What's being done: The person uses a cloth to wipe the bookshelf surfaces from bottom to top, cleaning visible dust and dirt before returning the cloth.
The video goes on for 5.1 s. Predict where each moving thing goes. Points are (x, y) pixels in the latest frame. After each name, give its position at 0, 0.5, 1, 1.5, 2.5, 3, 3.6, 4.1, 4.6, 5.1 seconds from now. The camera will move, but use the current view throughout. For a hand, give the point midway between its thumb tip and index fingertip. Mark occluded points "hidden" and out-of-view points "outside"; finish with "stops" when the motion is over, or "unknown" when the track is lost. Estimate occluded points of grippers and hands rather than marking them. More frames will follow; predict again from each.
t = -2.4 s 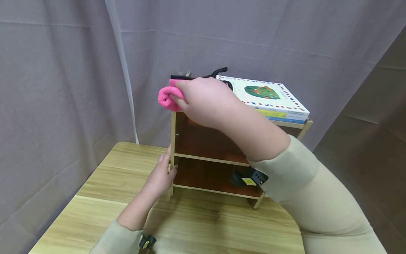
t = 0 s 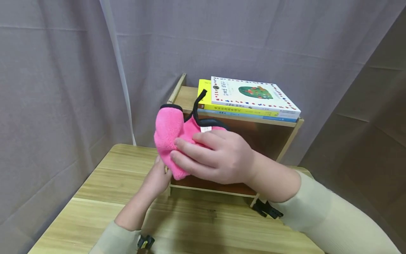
pink cloth with black trim: (181, 140) (206, 170) (224, 190) (233, 210) (235, 221) (237, 228) stops
left hand: (181, 156) (179, 153) (179, 153) (179, 153) (179, 153) (178, 154) (178, 153) (179, 153) (179, 157) (174, 178)
right hand: (185, 157) (211, 184) (233, 200) (242, 216) (237, 229) (236, 239) (236, 235) (234, 233) (232, 233) (243, 223)

